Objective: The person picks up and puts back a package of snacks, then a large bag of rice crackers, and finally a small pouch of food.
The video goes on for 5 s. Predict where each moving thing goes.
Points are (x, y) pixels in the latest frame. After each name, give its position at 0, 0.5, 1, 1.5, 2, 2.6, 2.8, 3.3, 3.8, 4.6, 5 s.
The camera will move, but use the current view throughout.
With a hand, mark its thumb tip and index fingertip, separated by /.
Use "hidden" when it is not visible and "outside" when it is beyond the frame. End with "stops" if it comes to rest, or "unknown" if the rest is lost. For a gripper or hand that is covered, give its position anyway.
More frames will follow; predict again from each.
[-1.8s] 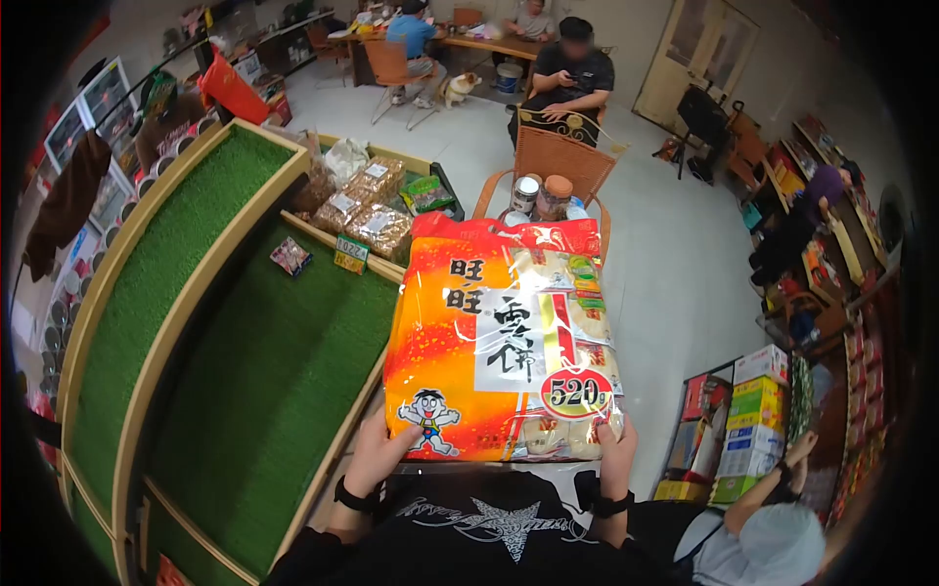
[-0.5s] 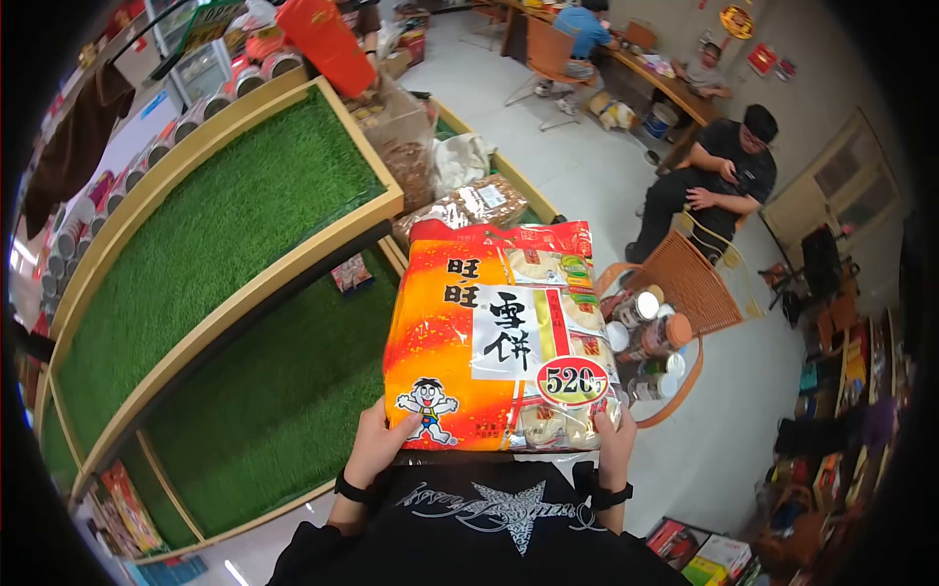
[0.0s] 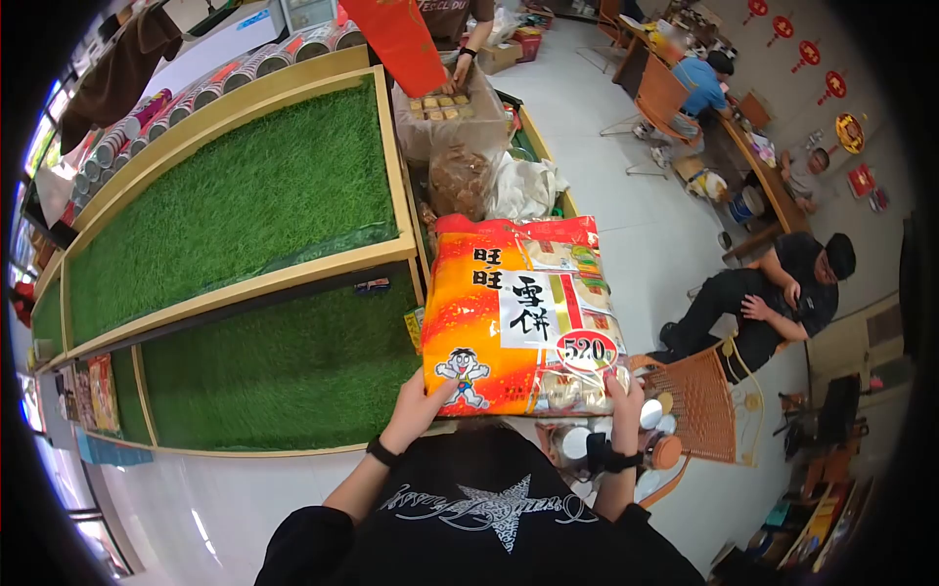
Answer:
orange-red bag of snow rice crackers: (519, 315) (516, 274) (508, 274) (488, 281) (488, 281) (488, 281) (488, 281) (488, 281) (488, 281) (488, 281) hidden
left hand: (453, 381)/(448, 367) (484, 341)/(472, 333) (481, 339)/(466, 329) (440, 412)/(433, 404) (358, 531)/(333, 521) outside outside outside (209, 585)/(201, 582) (152, 570)/(145, 566) (149, 564)/(143, 560)
right hand: (611, 378)/(610, 368) (575, 315)/(577, 317) (562, 317)/(565, 316) (528, 362)/(531, 338) (428, 437)/(423, 433) (313, 568)/(313, 567) outside (206, 545)/(209, 544) (168, 498)/(172, 501) (133, 511)/(135, 509) (129, 507)/(132, 505)

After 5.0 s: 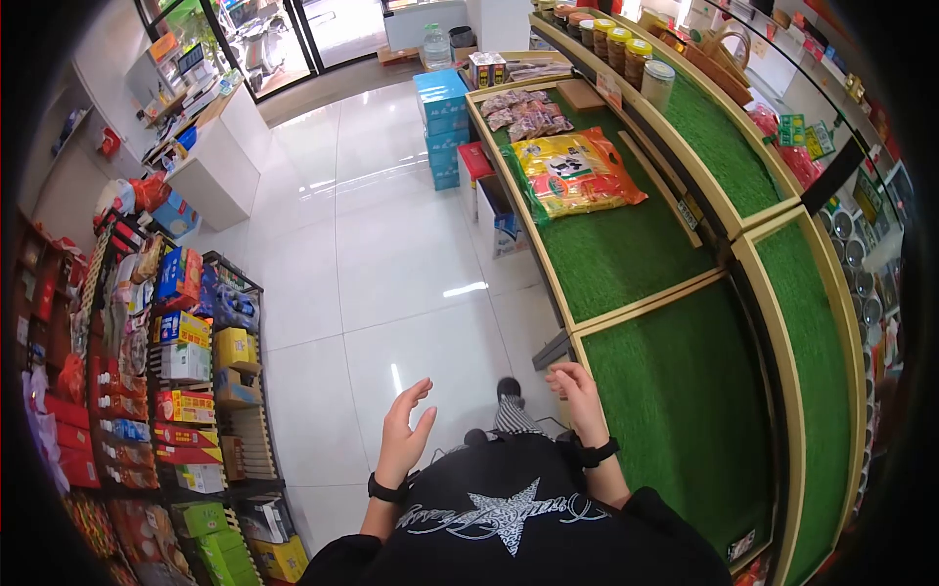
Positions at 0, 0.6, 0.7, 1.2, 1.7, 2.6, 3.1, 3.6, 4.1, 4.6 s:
left hand: (433, 409)/(427, 381) (475, 255)/(469, 233) (484, 247)/(478, 226) (483, 202)/(481, 190) (431, 135)/(434, 125) (522, 124)/(530, 118) (544, 119)/(554, 115) (521, 147)/(519, 151) (526, 148)/(521, 159) (528, 155)/(535, 160)
right hand: (558, 373)/(552, 368) (570, 234)/(564, 234) (571, 229)/(566, 229) (562, 215)/(557, 218) (518, 162)/(515, 166) (581, 180)/(578, 183) (579, 185)/(578, 190) (551, 220)/(560, 237) (551, 205)/(547, 221) (551, 219)/(547, 233)

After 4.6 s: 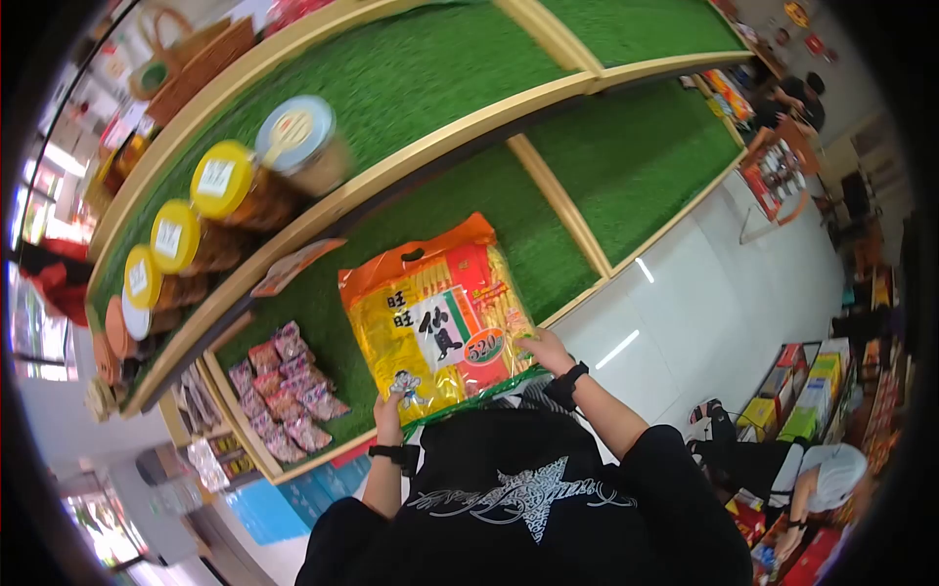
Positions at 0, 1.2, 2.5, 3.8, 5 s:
yellow bag of senbei rice crackers: (439, 324) (771, 304) (803, 216) (816, 167) (799, 129)
left hand: (400, 394)/(399, 381) (719, 306)/(718, 297) (773, 210)/(769, 206) (793, 161)/(790, 160) (793, 147)/(788, 143)
right hand: (518, 341)/(523, 340) (769, 392)/(768, 390) (813, 283)/(810, 284) (827, 221)/(825, 222) (815, 167)/(812, 165)

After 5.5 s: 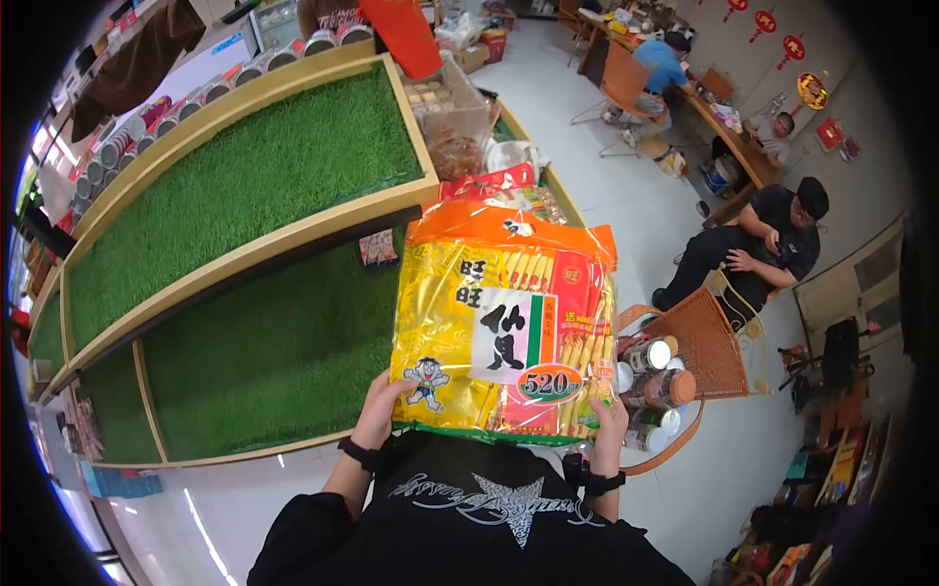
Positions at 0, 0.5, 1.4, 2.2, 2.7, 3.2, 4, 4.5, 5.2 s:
yellow bag of senbei rice crackers: (503, 325) (506, 259) (501, 235) stops
small pink and blue walnut pouch: (377, 248) (377, 248) (377, 248) hidden hidden (397, 295) (463, 211) stops
right hand: (593, 402)/(595, 388) (603, 291)/(600, 285) (574, 252)/(574, 256) (438, 257)/(432, 253) (401, 285)/(400, 279) (395, 278)/(395, 277) (492, 222)/(488, 212) (521, 333)/(514, 337) (385, 501)/(379, 502)

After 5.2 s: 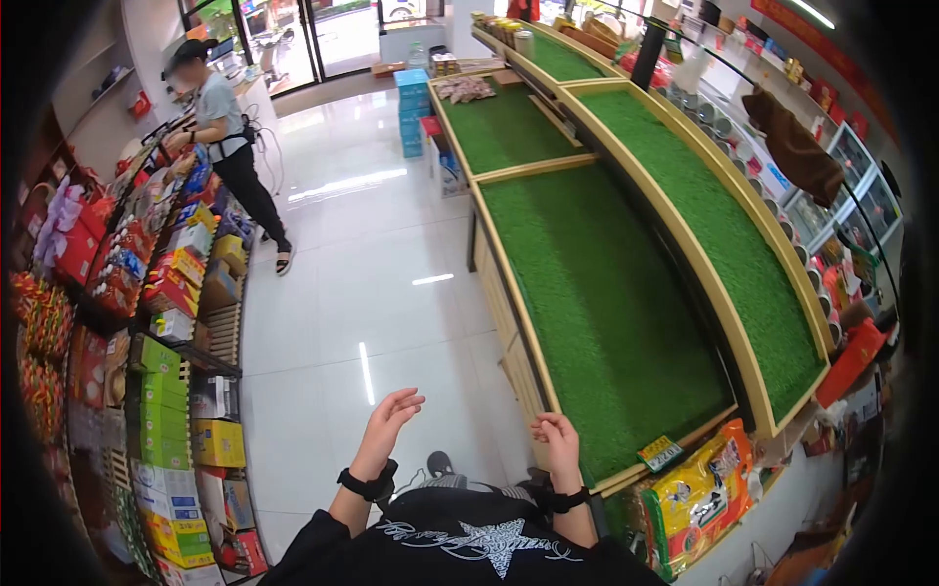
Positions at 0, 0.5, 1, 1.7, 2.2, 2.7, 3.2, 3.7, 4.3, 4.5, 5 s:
left hand: (412, 408)/(416, 391) (368, 382)/(371, 364) (402, 244)/(403, 231) (404, 168)/(407, 162) (367, 137)/(370, 133) (385, 101)/(387, 99) (402, 92)/(402, 93) (393, 80)/(395, 79) (361, 76)/(363, 74) (363, 74)/(365, 74) (393, 52)/(394, 51)
right hand: (545, 423)/(539, 417) (497, 360)/(489, 355) (521, 230)/(514, 230) (482, 175)/(476, 176) (437, 135)/(433, 137) (445, 107)/(441, 109) (453, 97)/(449, 97) (438, 85)/(434, 87) (404, 77)/(402, 79) (406, 74)/(404, 76) (433, 54)/(431, 56)

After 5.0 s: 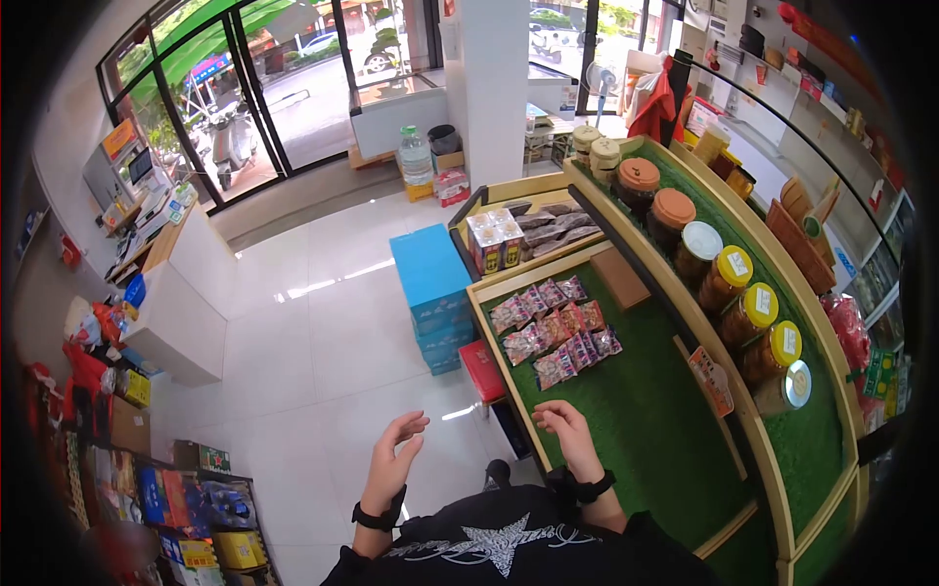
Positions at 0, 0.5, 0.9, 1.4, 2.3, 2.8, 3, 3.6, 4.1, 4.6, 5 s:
small pink and blue walnut pouch: (555, 368) (555, 368) (555, 368) (555, 368) (596, 386) outside outside outside outside hidden hidden
left hand: (420, 440)/(421, 415) (477, 376)/(483, 359) (515, 311)/(526, 301) (539, 336)/(541, 343) (556, 385)/(586, 365) (534, 571)/(581, 571) outside outside outside unknown
right hand: (549, 412)/(538, 408) (569, 392)/(562, 389) (579, 360)/(573, 358) (552, 381)/(556, 389) (564, 405)/(597, 402) outside outside outside outside unknown

